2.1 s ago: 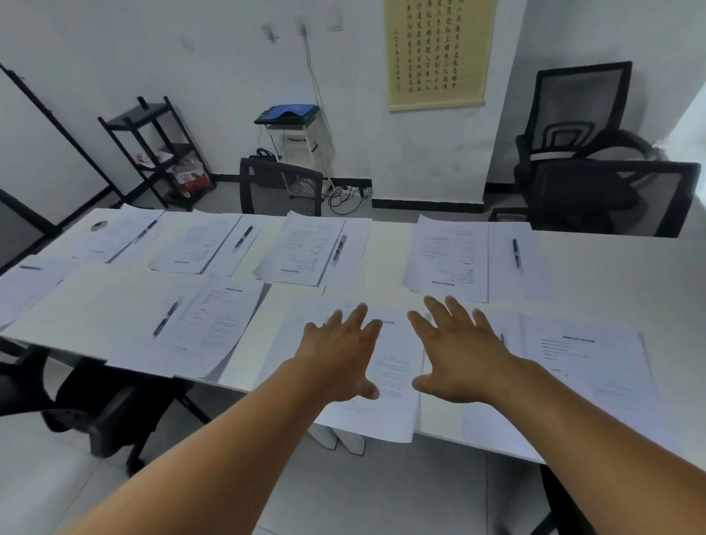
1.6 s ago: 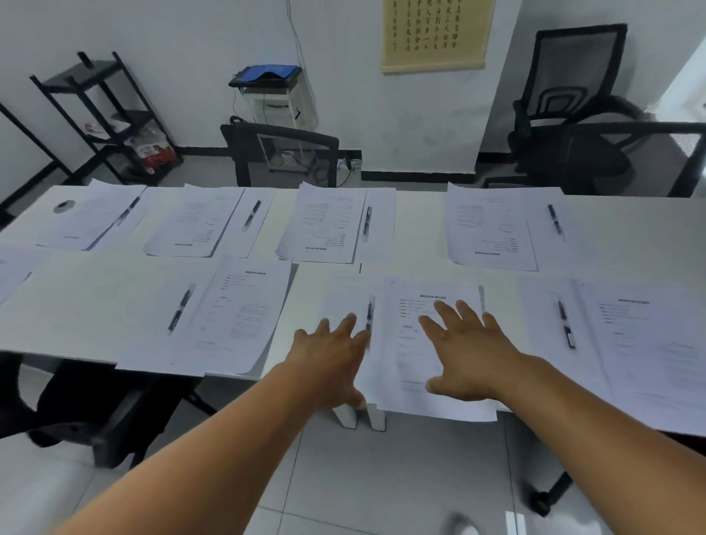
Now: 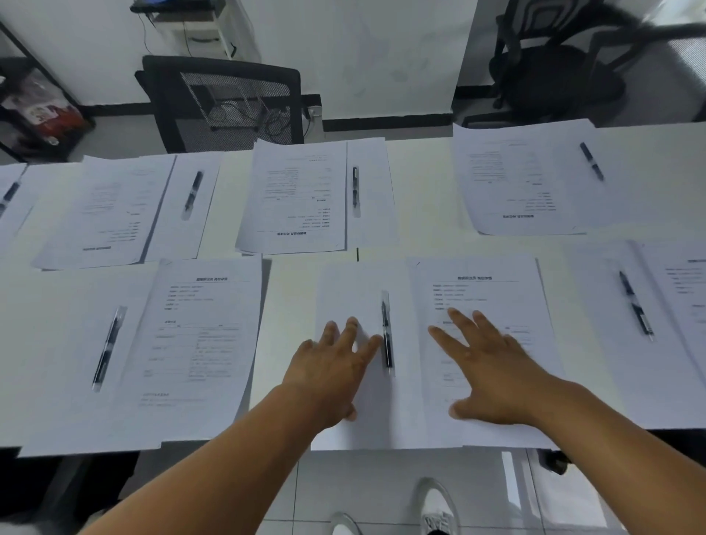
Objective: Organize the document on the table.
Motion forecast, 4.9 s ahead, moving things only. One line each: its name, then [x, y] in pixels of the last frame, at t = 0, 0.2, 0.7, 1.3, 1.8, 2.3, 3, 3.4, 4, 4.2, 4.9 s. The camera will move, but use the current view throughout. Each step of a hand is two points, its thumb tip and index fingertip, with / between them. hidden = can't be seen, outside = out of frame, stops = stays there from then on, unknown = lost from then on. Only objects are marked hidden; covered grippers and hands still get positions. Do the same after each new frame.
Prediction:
stapled printed document: [485, 351] [484, 349] [474, 349] [478, 350] [464, 322] stops
stapled printed document: [195, 347] [195, 347] [195, 347] [195, 347] [195, 347] [195, 347] [195, 347] [195, 347] [195, 347] [195, 347] [161, 350]
left hand: [349, 406]/[378, 329] [353, 403]/[381, 327] [353, 404]/[382, 327] [353, 405]/[381, 328] [340, 379]/[357, 296] [255, 367]/[247, 220] outside outside outside/[31, 337] [19, 432]/[68, 341] [90, 413]/[119, 335]
right hand: [447, 409]/[433, 322] [448, 407]/[431, 322] [439, 408]/[424, 323] [440, 408]/[423, 324] [428, 384]/[419, 300] [343, 338]/[316, 204] outside outside [84, 417]/[115, 320] [106, 409]/[139, 320] [152, 411]/[167, 328]

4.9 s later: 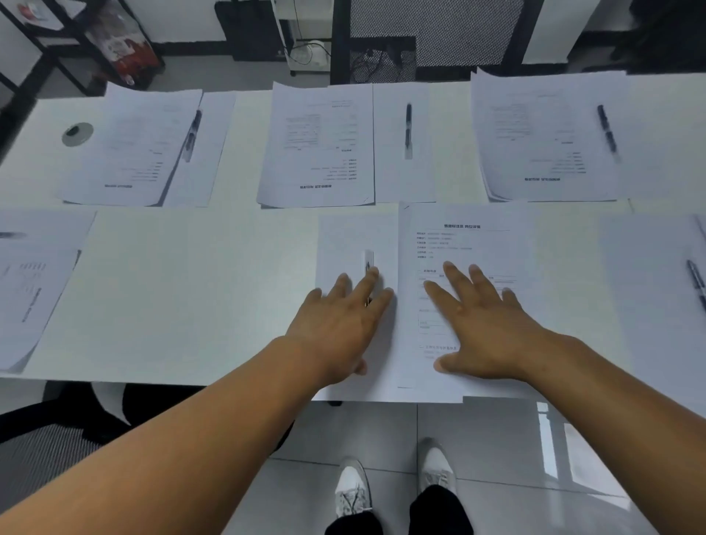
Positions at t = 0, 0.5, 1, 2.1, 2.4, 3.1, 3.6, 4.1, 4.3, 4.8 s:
left hand: [360, 361]/[388, 281] [359, 355]/[379, 284] [358, 353]/[378, 283] [326, 296]/[307, 166] outside unknown
right hand: [434, 363]/[430, 276] [442, 369]/[431, 284] [439, 372]/[428, 287] [381, 261]/[380, 168] [28, 146]/outside unknown

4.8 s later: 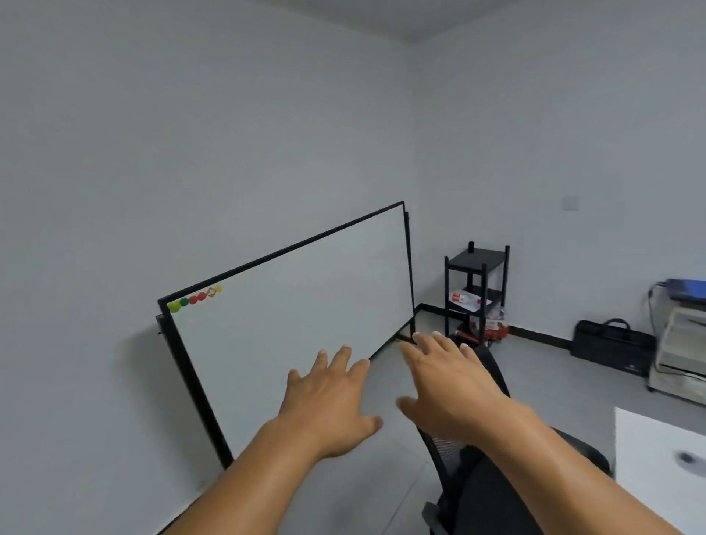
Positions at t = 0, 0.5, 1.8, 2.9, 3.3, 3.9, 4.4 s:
left hand: [381, 415]/[366, 354] [469, 352]/[474, 311] [612, 381]/[679, 380] [627, 522]/outside [629, 532]/outside [633, 534]/outside [635, 532]/outside
right hand: [397, 394]/[403, 347] [484, 340]/[501, 313] [653, 417]/outside outside outside outside outside

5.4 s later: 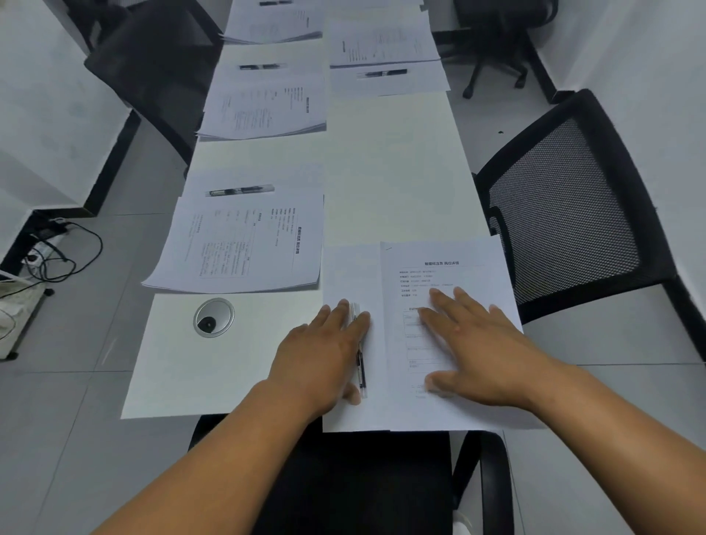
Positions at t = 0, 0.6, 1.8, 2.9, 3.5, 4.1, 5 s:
stapled printed document: [455, 333] [443, 312] stops
left hand: [357, 387]/[366, 302] [368, 375]/[351, 251] unknown
right hand: [426, 377]/[421, 301] [438, 368]/[453, 246] unknown

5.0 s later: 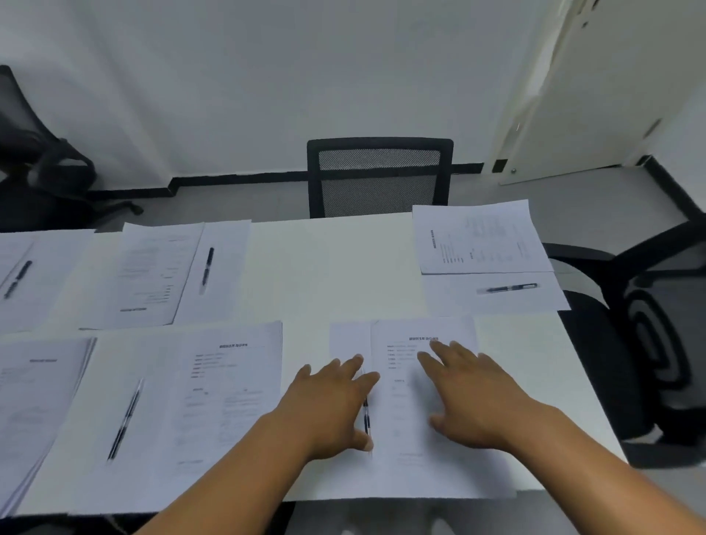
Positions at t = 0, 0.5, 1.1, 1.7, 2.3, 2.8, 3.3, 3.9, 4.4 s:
stapled printed document: [436, 406] [430, 408] [431, 407] [438, 412] [442, 409] [441, 407] [433, 388] stops
left hand: [370, 440]/[377, 368] [361, 443]/[373, 373] [362, 447]/[372, 376] [359, 451]/[372, 381] [360, 451]/[373, 380] [354, 443]/[373, 372] [377, 386]/[401, 301] [449, 287]/[525, 81] [347, 361]/outside
right hand: [431, 411]/[421, 348] [416, 424]/[410, 357] [411, 444]/[405, 369] [417, 452]/[409, 375] [424, 446]/[415, 370] [423, 444]/[417, 370] [421, 367]/[427, 308] [571, 228]/[634, 39] [536, 335]/outside

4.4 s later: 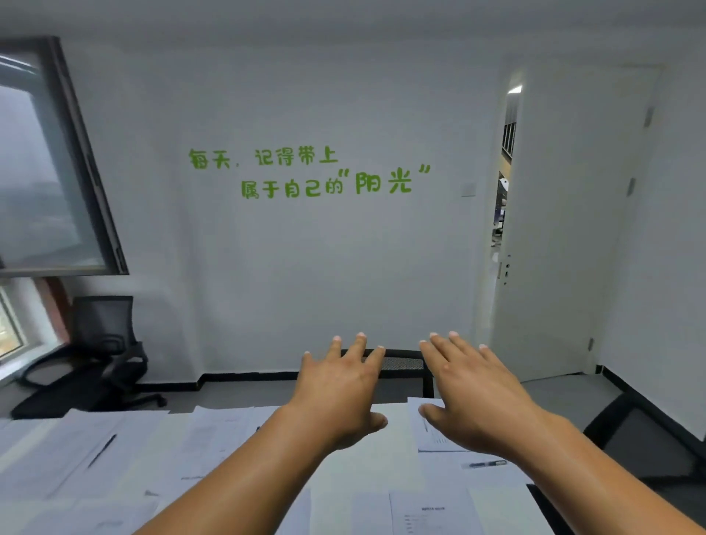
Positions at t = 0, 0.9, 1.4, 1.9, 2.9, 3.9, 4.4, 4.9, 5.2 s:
stapled printed document: [292, 513] [292, 513] [292, 513] [292, 513] [292, 513] outside outside outside outside
left hand: [383, 414]/[381, 340] [203, 529]/[210, 424] [95, 531]/[126, 438] outside/[138, 471] outside outside outside stops
right hand: [418, 398]/[423, 332] [298, 503]/[297, 408] [163, 520]/[186, 428] [178, 521]/[201, 447] outside outside outside outside outside

